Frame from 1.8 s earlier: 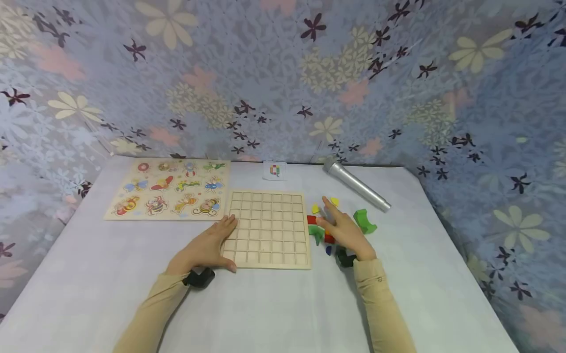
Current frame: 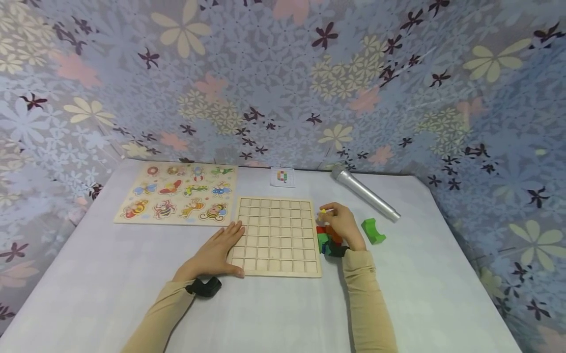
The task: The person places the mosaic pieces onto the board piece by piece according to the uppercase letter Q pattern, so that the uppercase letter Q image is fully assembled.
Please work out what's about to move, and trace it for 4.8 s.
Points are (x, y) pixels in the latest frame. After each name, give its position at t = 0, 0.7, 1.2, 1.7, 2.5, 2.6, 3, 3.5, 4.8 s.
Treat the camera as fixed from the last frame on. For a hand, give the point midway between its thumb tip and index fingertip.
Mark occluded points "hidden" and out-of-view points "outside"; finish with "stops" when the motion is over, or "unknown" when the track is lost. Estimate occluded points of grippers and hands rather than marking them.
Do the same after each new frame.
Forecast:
yellow quarter-circle tile: (323, 211) (286, 208) (268, 209) stops
yellow quarter-circle tile: (343, 209) (343, 209) (343, 209) (343, 209) (337, 209) (336, 209) (333, 209) (330, 209) (319, 209)
right hand: (326, 211) (295, 204) (276, 204) (272, 208) (346, 199) (344, 199) (344, 206) (336, 206) (324, 210)

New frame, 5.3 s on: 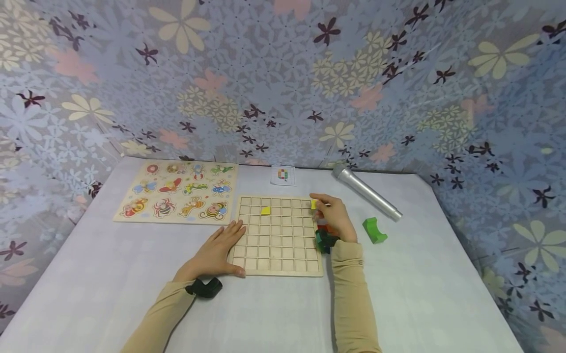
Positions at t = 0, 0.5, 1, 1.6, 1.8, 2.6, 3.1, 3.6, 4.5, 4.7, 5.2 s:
yellow quarter-circle tile: (314, 204) (290, 205) (288, 210) stops
orange square tile: (331, 228) (331, 228) (331, 228) (331, 228) (331, 228) (331, 228) (331, 228) (333, 225) (278, 214) (270, 217) (264, 220)
right hand: (320, 198) (300, 200) (295, 205) (289, 210) (291, 212) (329, 209) (340, 224) (339, 224) (289, 211) (280, 214) (275, 217)

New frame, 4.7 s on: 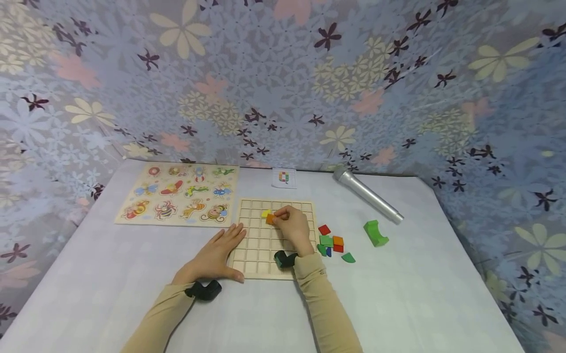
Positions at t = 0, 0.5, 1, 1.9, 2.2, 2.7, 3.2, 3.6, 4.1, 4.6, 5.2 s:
orange square tile: (338, 240) (338, 240) (338, 240) (337, 240) (331, 232) (291, 220) (271, 227) (267, 232) stops
right hand: (281, 216) (276, 219) (341, 210) (343, 236) (341, 229) (301, 216) (281, 222) (277, 227) (276, 227) (333, 214) (332, 223)

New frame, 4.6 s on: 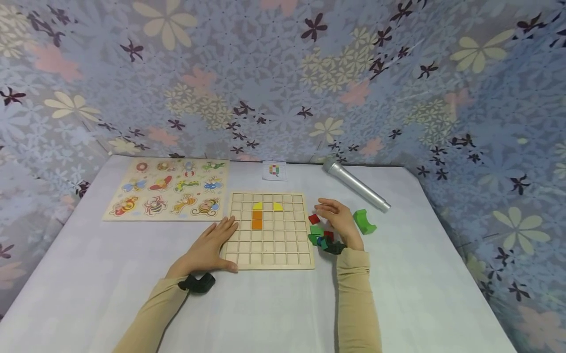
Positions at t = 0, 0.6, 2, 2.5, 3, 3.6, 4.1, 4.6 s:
red square tile: (314, 219) (313, 218) (269, 204) stops
red square tile: (329, 236) (329, 236) (329, 236) (329, 236) (329, 236) (328, 228) (311, 213) (270, 234)
right hand: (324, 205) (322, 215) (279, 200) (291, 196) (333, 215) (333, 227) (317, 213) (280, 229)

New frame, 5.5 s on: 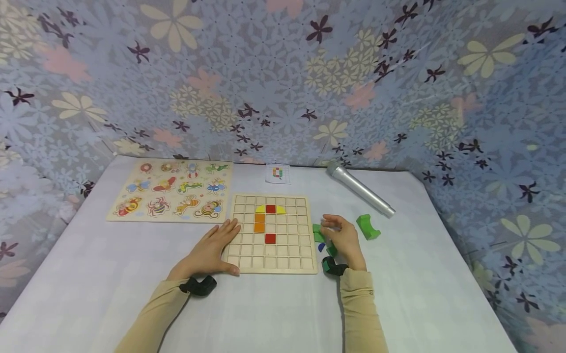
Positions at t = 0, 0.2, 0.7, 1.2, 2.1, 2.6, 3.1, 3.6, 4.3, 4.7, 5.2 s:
light green square tile: (317, 228) (317, 229) (316, 219) (291, 218) (281, 219) stops
light green square tile: (318, 237) (318, 237) (318, 237) (318, 237) (318, 237) (318, 237) (318, 237) (319, 230) (320, 229) (318, 221) (296, 224)
right hand: (328, 221) (326, 225) (321, 217) (302, 213) (293, 215) (312, 212) (330, 226) (330, 223) (327, 230) (326, 222) (308, 224)

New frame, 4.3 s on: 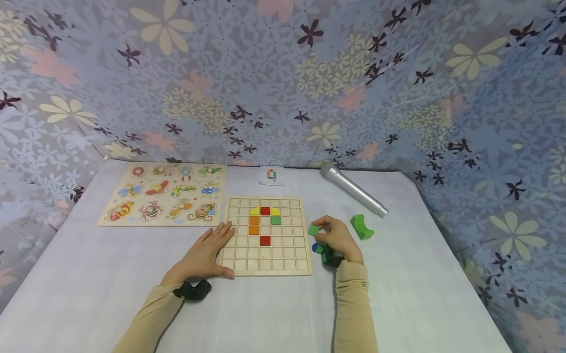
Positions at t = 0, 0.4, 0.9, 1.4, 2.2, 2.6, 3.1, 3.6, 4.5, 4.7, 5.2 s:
light green square tile: (314, 229) (312, 222) (290, 226) (280, 230) stops
dark green quarter-circle tile: (324, 252) (324, 252) (324, 252) (324, 252) (324, 252) (324, 252) (318, 243) (315, 240) (289, 234) (282, 237) (275, 240)
right hand: (322, 231) (321, 223) (303, 225) (291, 226) (303, 224) (338, 239) (325, 243) (321, 240) (299, 230) (292, 232) (282, 234)

